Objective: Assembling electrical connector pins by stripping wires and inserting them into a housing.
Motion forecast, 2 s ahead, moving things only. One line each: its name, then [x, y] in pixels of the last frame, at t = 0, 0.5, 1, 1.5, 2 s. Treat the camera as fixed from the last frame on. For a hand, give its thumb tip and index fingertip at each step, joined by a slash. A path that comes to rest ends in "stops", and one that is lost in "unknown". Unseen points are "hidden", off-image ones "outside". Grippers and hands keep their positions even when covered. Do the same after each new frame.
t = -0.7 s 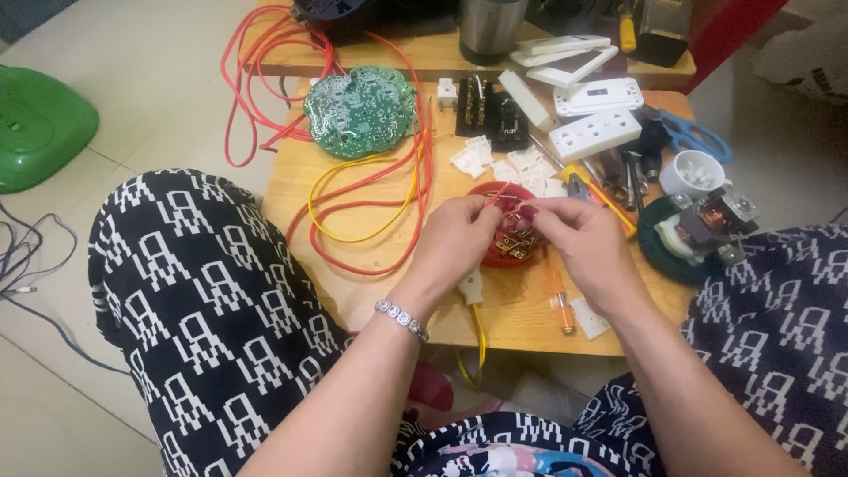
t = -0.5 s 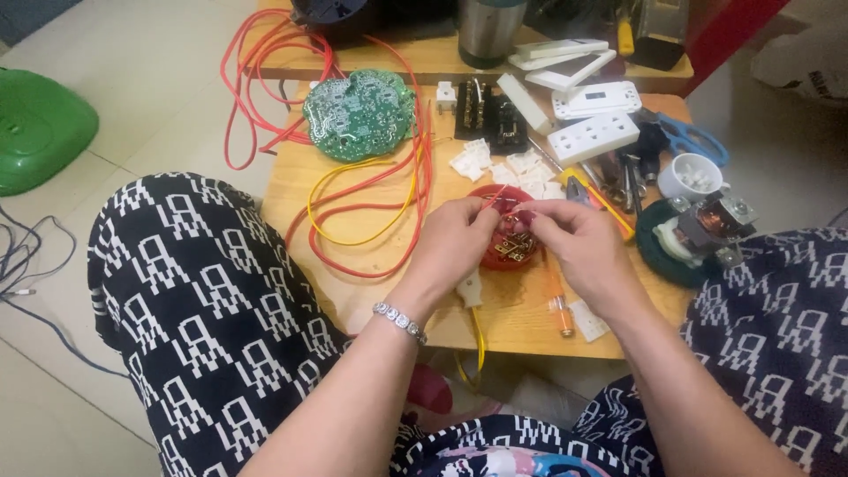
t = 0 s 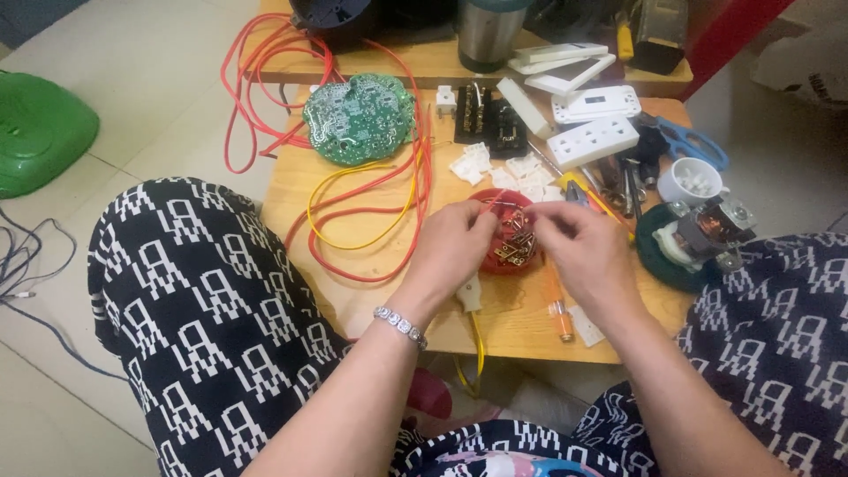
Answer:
right hand: [541, 228]/[526, 211] [530, 213]/[514, 208] [535, 229]/[526, 230] [548, 216]/[541, 226] [533, 227]/[523, 231]

